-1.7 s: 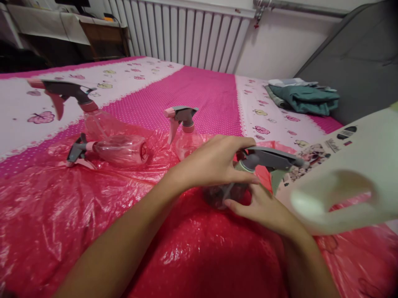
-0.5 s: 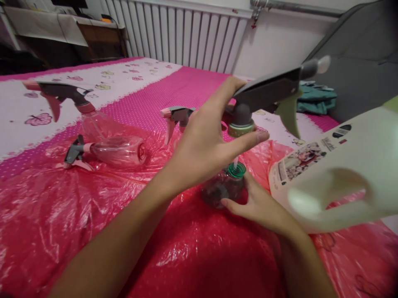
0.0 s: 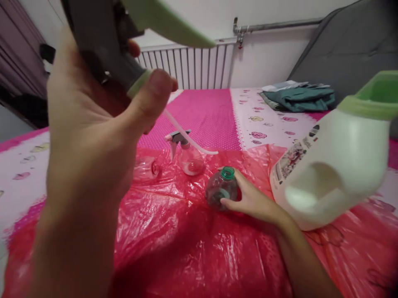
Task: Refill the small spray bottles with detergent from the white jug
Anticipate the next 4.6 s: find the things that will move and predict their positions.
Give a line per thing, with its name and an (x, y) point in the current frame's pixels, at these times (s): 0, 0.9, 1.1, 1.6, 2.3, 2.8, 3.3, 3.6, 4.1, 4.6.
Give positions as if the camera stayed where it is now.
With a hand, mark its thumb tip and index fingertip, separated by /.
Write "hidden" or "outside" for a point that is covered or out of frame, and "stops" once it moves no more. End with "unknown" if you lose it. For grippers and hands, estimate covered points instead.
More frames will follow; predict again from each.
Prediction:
clear round bottle with green neck: (222, 190) (221, 190) (217, 201) (202, 207) (202, 200) (204, 204) (207, 207) stops
grey and green spray head with tube: (189, 154) (138, 192) (144, 202) (143, 206) stops
white detergent jug: (330, 166) (330, 166) (330, 166) (330, 166) (318, 171) (318, 170) (359, 169) outside outside outside
translucent green jug cap: (375, 96) (375, 96) (375, 96) (375, 96) (359, 98) (358, 96) outside outside outside hidden
right hand: (220, 199)/(218, 174) (223, 206)/(218, 168) (223, 220)/(213, 172) (204, 236)/(196, 168) (327, 173)/(379, 169) (336, 170)/(340, 179) outside outside outside unknown

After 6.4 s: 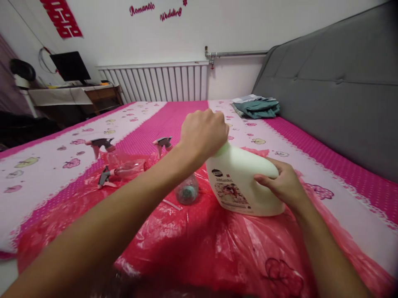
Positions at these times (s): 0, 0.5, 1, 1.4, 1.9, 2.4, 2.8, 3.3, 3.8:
translucent green jug cap: (218, 142) (225, 134) (227, 138) (221, 126) (121, 168) (120, 196) (117, 194) stops
left hand: (222, 124)/(218, 131) (223, 132)/(231, 122) (227, 140)/(244, 133) (231, 105)/(212, 119) (122, 171)/(130, 163) (118, 199)/(117, 191) (118, 186)/(116, 175) (179, 175)/(178, 167) (191, 185)/(186, 168)
right hand: (249, 178)/(254, 167) (258, 177)/(256, 168) (258, 178)/(254, 166) (259, 178)/(256, 167) (258, 179)/(259, 171) (260, 180)/(268, 181) (261, 180)/(263, 175) (266, 179)/(265, 165) (275, 177)/(271, 162)

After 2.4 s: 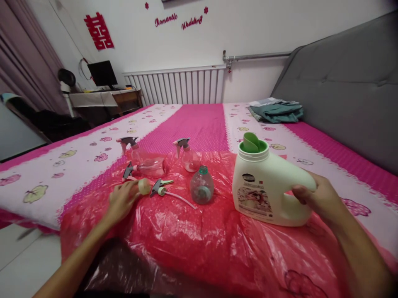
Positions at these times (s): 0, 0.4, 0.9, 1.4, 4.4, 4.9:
clear round bottle with green neck: (202, 185) (202, 185) (202, 185) (202, 181) (209, 190) (210, 192)
left hand: (142, 189)/(140, 182) (145, 177)/(142, 168) (199, 172)/(197, 164) (210, 182)/(206, 166) (213, 197)/(209, 178) (214, 199)/(209, 178)
right hand: (284, 183)/(291, 186) (284, 184)/(286, 179) (289, 183)/(288, 169) (299, 182)/(296, 166) unknown

